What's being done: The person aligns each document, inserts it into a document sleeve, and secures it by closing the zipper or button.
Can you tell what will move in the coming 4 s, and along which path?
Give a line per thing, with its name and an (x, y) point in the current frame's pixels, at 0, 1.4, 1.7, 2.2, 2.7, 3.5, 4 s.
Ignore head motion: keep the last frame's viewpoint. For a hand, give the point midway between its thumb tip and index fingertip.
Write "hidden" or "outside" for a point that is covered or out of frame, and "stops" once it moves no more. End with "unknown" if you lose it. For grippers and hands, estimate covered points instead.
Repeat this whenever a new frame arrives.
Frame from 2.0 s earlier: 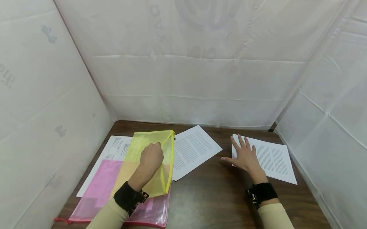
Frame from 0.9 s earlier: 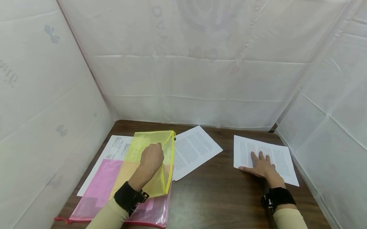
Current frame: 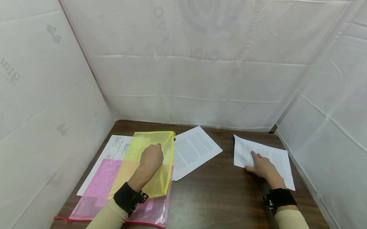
white printed text document: (263, 161) (262, 159) (263, 157) (262, 156) (252, 143) (268, 131) (255, 138)
right hand: (246, 160) (254, 164) (255, 163) (261, 160) (266, 150) (270, 140) (258, 144)

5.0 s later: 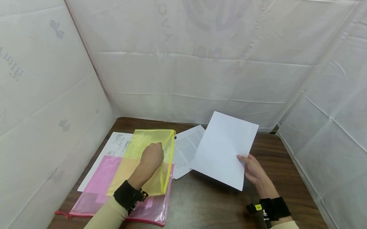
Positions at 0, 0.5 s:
white printed text document: (226, 149) (214, 155)
right hand: (234, 153) (222, 158)

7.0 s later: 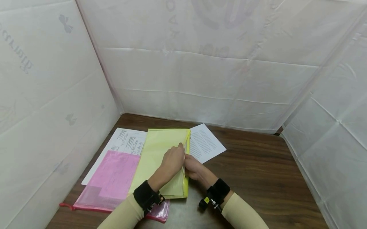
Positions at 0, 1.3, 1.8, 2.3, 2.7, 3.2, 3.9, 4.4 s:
right hand: (170, 159) (189, 141) (191, 145) (192, 152) (190, 154) (188, 156) (194, 161) (194, 158)

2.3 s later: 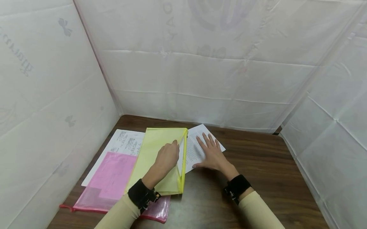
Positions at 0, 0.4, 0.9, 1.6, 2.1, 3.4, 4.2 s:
white printed text document: (194, 149) (194, 149) (194, 150) (198, 149) (198, 150) (204, 149) (208, 135)
right hand: (191, 152) (189, 155) (187, 156) (193, 161) (193, 158) (202, 155) (224, 138)

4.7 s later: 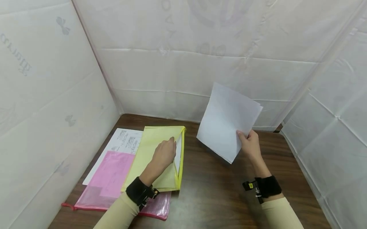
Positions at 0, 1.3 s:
white printed text document: (229, 123) (234, 129)
right hand: (234, 130) (241, 134)

